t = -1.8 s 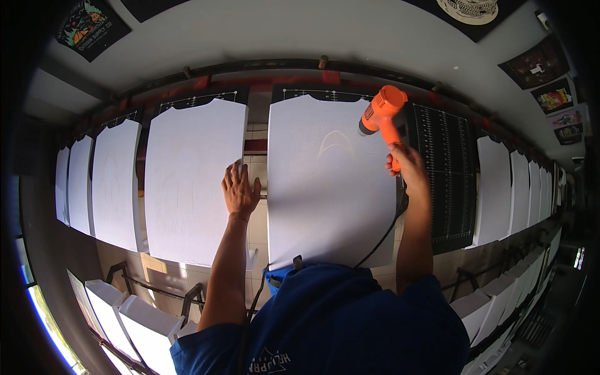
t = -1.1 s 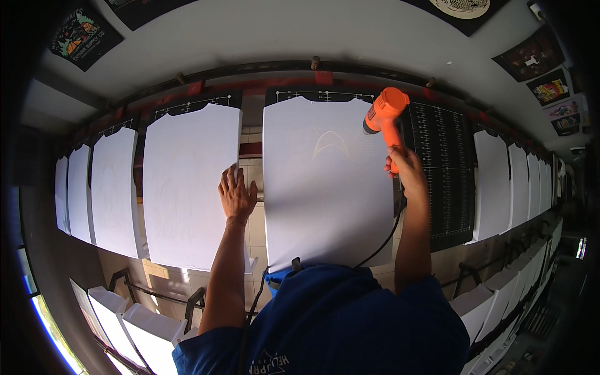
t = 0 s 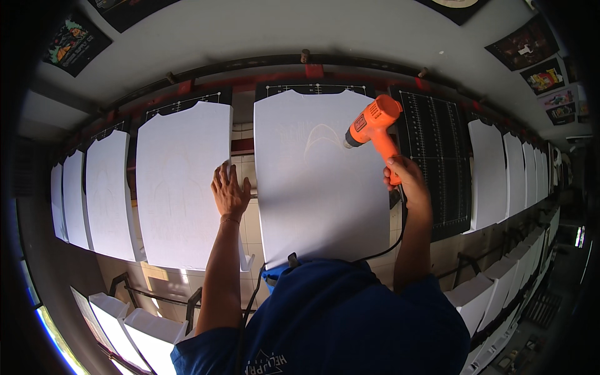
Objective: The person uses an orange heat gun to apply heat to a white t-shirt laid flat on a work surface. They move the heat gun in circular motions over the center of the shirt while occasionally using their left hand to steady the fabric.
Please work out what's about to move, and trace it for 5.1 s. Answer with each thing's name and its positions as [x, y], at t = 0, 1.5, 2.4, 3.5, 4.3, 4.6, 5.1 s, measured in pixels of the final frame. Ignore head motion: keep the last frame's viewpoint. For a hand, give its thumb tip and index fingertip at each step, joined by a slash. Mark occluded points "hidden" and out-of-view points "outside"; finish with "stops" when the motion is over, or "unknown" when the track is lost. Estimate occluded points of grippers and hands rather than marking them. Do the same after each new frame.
orange heat gun: [375, 126] [386, 152] [327, 157] [292, 174] [395, 167] [326, 168] [331, 170]
black power cord: [253, 296] [253, 296] [181, 318] [218, 284] [185, 270] stops
left hand: [244, 180]/[233, 165] outside [182, 333]/[191, 321] [211, 272]/[219, 265] [183, 255]/[183, 254] stops
right hand: [389, 158]/[385, 162] [392, 187]/[388, 191] [337, 198]/[336, 200] [312, 214]/[314, 216] [396, 199]/[392, 202] [339, 208]/[338, 210] [345, 211]/[344, 213]

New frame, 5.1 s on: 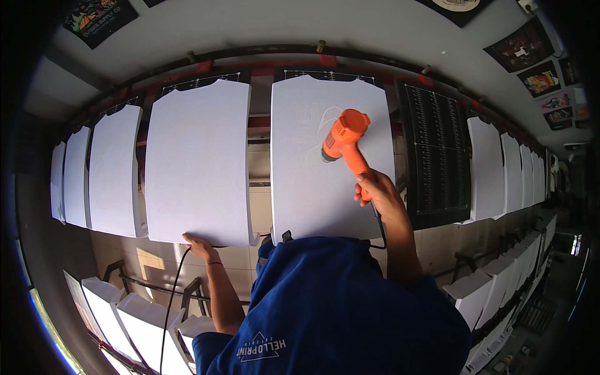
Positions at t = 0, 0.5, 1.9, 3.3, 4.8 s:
orange heat gun: [346, 139] [390, 142] [374, 150] [377, 159] [358, 167]
right hand: [359, 176]/[356, 180] [394, 176]/[390, 181] [383, 185]/[378, 188] [388, 195]/[382, 196] [369, 204]/[364, 206]

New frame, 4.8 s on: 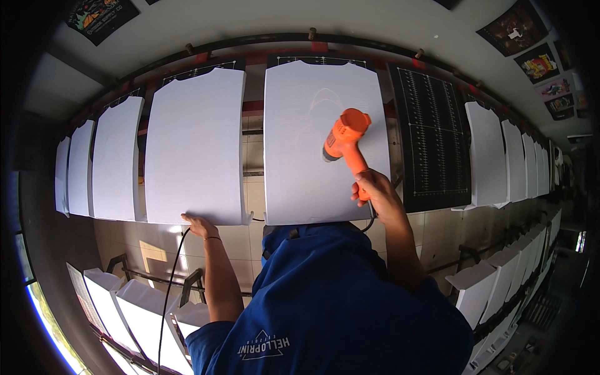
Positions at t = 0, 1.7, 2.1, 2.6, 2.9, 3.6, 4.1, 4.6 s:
orange heat gun: [347, 138] [293, 156] [292, 169] [306, 169] [313, 151] [339, 135] [347, 143] [359, 149]
black power cord: [186, 232] [189, 228] [190, 228] [190, 227] [196, 238] [209, 229] stops
left hand: [192, 215]/[182, 213] [195, 212]/[186, 209] [195, 213]/[187, 209] [193, 211]/[187, 209] [200, 217]/[191, 217] [210, 212]/[205, 214] stops
right hand: [358, 174]/[354, 178] [314, 194]/[314, 198] [319, 205]/[320, 207] [335, 202]/[334, 204] [339, 190]/[339, 194] [360, 177]/[358, 178] [370, 183]/[368, 184] [382, 187]/[380, 189]

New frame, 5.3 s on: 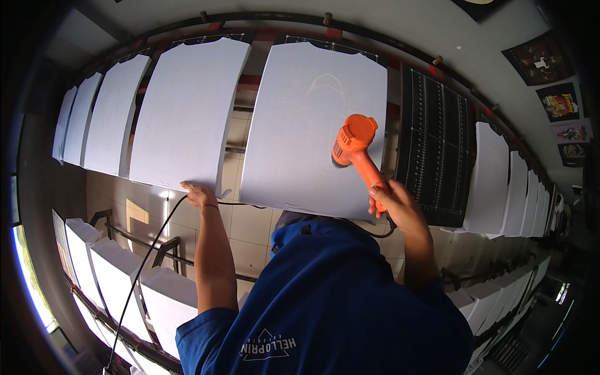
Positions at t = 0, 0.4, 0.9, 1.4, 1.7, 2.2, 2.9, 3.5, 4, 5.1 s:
orange heat gun: [355, 144] [366, 142] [372, 163] [381, 163] [384, 148] [388, 139] [338, 120] [428, 178] [495, 242] [534, 162]
black power cord: [184, 198] [183, 198] [184, 197] [183, 197] [185, 195] [183, 200] [179, 196] [248, 217] [314, 232] [381, 289]
left hand: [184, 179]/[195, 188] [185, 179]/[185, 183] [184, 179]/[191, 187] [187, 180]/[183, 182] [188, 182]/[180, 181] [192, 185]/[182, 181] [190, 179]/[180, 180] [250, 155]/[232, 151] [308, 194]/[288, 194] [387, 268]/[392, 268]
right hand: [373, 188]/[370, 190] [379, 188]/[375, 190] [390, 205]/[385, 204] [397, 204]/[391, 204] [394, 189]/[387, 190] [396, 180]/[390, 182] [337, 169]/[335, 171] [419, 217]/[409, 210] [482, 262]/[481, 254] [535, 179]/[528, 178]

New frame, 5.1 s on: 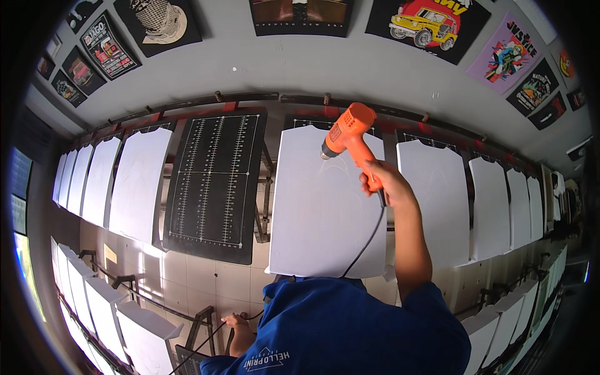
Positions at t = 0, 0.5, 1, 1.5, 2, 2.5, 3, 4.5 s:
orange heat gun: [350, 134] [333, 131] [328, 135] [320, 131] [315, 137] [314, 151] [308, 143] [300, 151]
black power cord: [222, 325] [199, 297] [194, 270] stops
left hand: [230, 308]/[242, 310] [194, 290]/[205, 283] [189, 261]/[198, 254] [192, 258]/[199, 256] [194, 260]/[195, 258] [192, 259]/[203, 257] [192, 259]/[203, 256] [193, 258]/[196, 257]
right hand: [365, 162]/[358, 169] [340, 149]/[340, 159] [337, 157]/[337, 165] [329, 151]/[331, 160] [325, 160]/[328, 167] [329, 174]/[332, 180] [322, 165]/[325, 172] [314, 175]/[317, 182]

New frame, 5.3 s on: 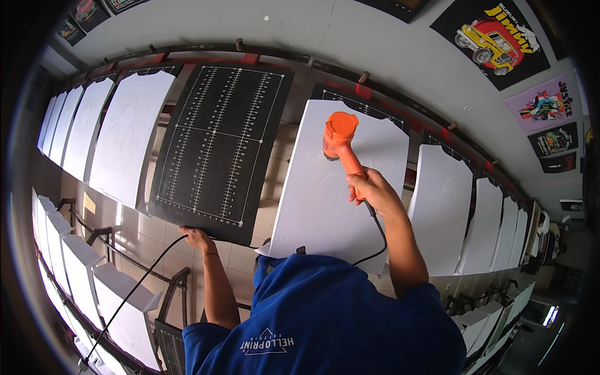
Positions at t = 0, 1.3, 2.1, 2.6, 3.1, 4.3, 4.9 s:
orange heat gun: [340, 140] [379, 129] [400, 136] [399, 130] [411, 136] [417, 161] [400, 150]
right hand: [350, 176]/[350, 182] [387, 156]/[383, 162] [402, 164]/[397, 169] [403, 156]/[398, 161] [412, 160]/[408, 168] [419, 188]/[414, 192] [402, 181]/[397, 186]

